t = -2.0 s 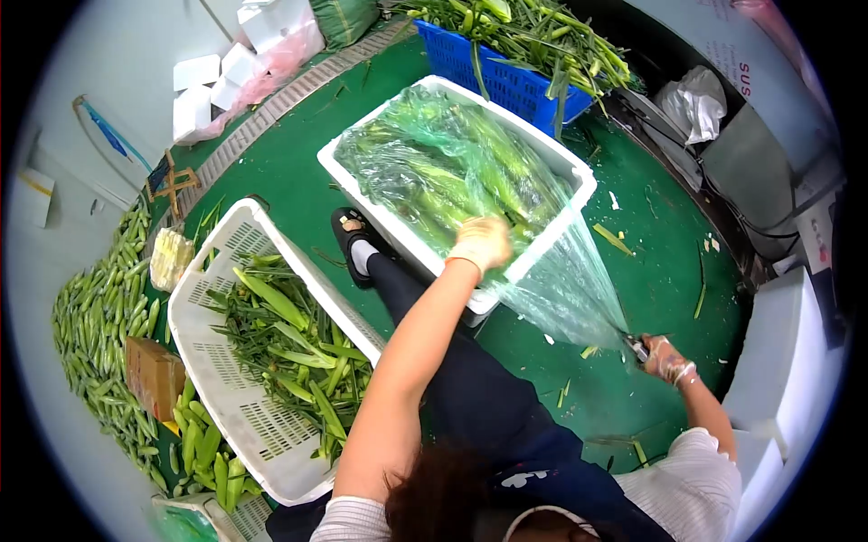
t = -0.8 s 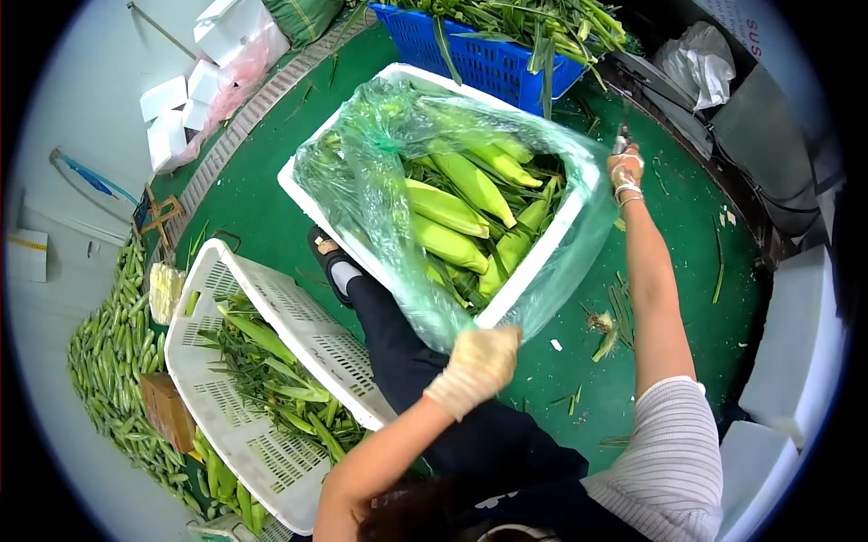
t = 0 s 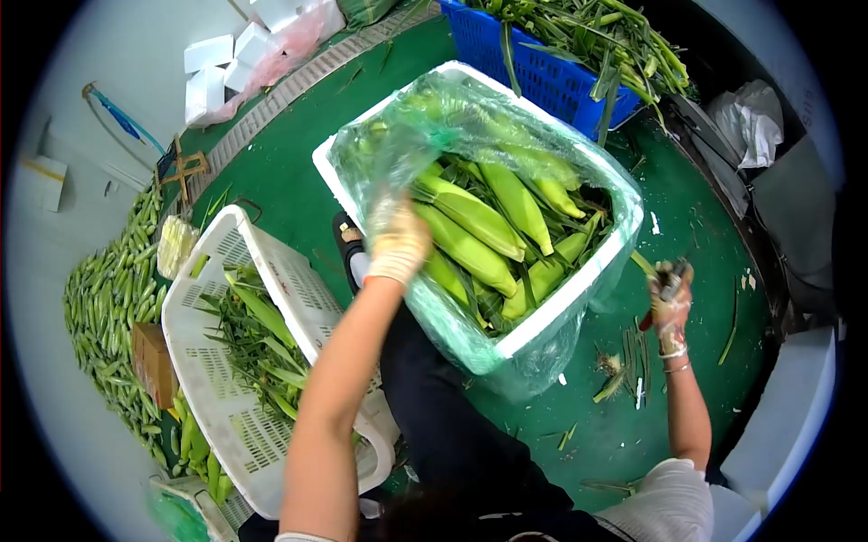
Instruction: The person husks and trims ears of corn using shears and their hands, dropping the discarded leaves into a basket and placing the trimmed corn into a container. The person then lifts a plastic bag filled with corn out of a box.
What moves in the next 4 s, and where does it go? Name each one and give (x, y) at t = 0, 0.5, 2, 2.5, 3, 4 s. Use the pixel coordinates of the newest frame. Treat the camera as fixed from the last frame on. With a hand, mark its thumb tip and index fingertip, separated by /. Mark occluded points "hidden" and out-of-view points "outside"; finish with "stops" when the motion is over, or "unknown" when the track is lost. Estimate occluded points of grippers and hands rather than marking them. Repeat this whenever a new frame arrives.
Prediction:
translucent green plastic bag: (475, 210) (418, 203) (457, 217) stops
red-handled pruning shears: (670, 285) (470, 83) (628, 217) (449, 194) (228, 419) (239, 466)
ear of corn in green husk: hidden hidden hidden (468, 240) (233, 476) (233, 492)
left hand: (417, 218)/(406, 188) (308, 147)/(287, 144) (364, 415)/(367, 403) (287, 474)/(291, 468) (189, 463)/(195, 451) (239, 489)/(223, 458)
right hand: (648, 282)/(665, 265) (461, 82)/(476, 76) (619, 222)/(630, 221) (435, 225)/(456, 190) (236, 442)/(240, 428) (248, 488)/(255, 474)

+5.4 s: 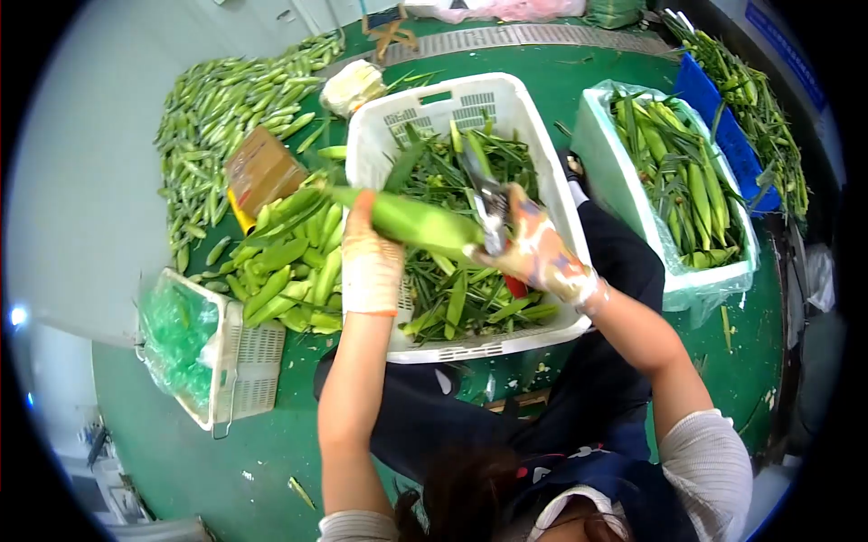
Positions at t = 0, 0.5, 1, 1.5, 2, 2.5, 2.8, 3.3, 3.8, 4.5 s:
red-handled pruning shears: (494, 220) (451, 265) (484, 213) (468, 253) (467, 279) (600, 218) (707, 207) (673, 211) (465, 298) (452, 311)
ear of corn in green husk: (414, 222) (378, 225) (402, 219) (386, 258) (391, 280) (298, 263) hidden hidden hidden hidden
ear of corn in green husk: hidden hidden hidden hidden hidden hidden (696, 186) (620, 169) (350, 226) (369, 287)
left hand: (366, 202)/(377, 195) (292, 226)/(313, 219) (320, 219)/(339, 216) (331, 197)/(359, 207) (408, 267)/(397, 243) (265, 235)/(277, 234) (257, 243)/(249, 247) (420, 165)/(427, 162) (277, 234)/(290, 230) (379, 254)/(363, 237)
right hand: (476, 253)/(503, 205) (424, 288)/(446, 259) (453, 223)/(453, 228) (450, 279)/(468, 243) (456, 312)/(462, 276) (584, 233)/(588, 238) (699, 211)/(708, 213) (646, 225)/(670, 202) (443, 324)/(469, 284) (440, 341)/(453, 308)

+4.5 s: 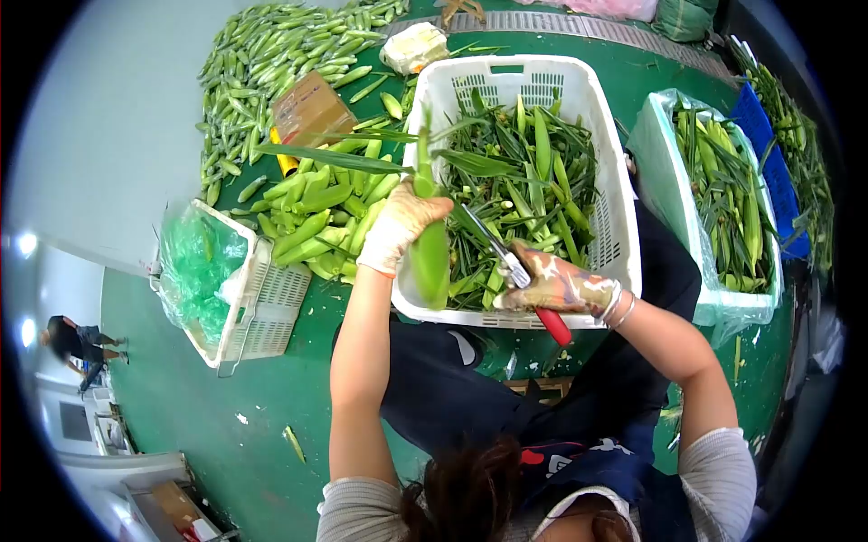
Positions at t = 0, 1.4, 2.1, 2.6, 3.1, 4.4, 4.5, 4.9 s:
red-handled pruning shears: (517, 272) (514, 158) (483, 118) (564, 210) (763, 238) (528, 242) (514, 227) (534, 216)
ear of corn in green husk: (429, 237) (455, 224) (419, 189) (306, 217) hidden hidden hidden hidden
ear of corn in green husk: hidden hidden hidden hidden (750, 211) (433, 159) (440, 169) (468, 179)
left hand: (447, 204)/(429, 185) (449, 171)/(460, 180) (429, 190)/(414, 167) (269, 218)/(273, 212) (265, 185)/(272, 187) (359, 159)/(374, 153) (371, 166)/(386, 152) (405, 180)/(418, 176)
right hand: (502, 301)/(516, 271) (494, 182)/(498, 174) (461, 151)/(464, 144) (568, 219)/(575, 179) (754, 234)/(762, 241) (516, 264)/(547, 216) (498, 247)/(537, 195) (528, 222)/(536, 205)

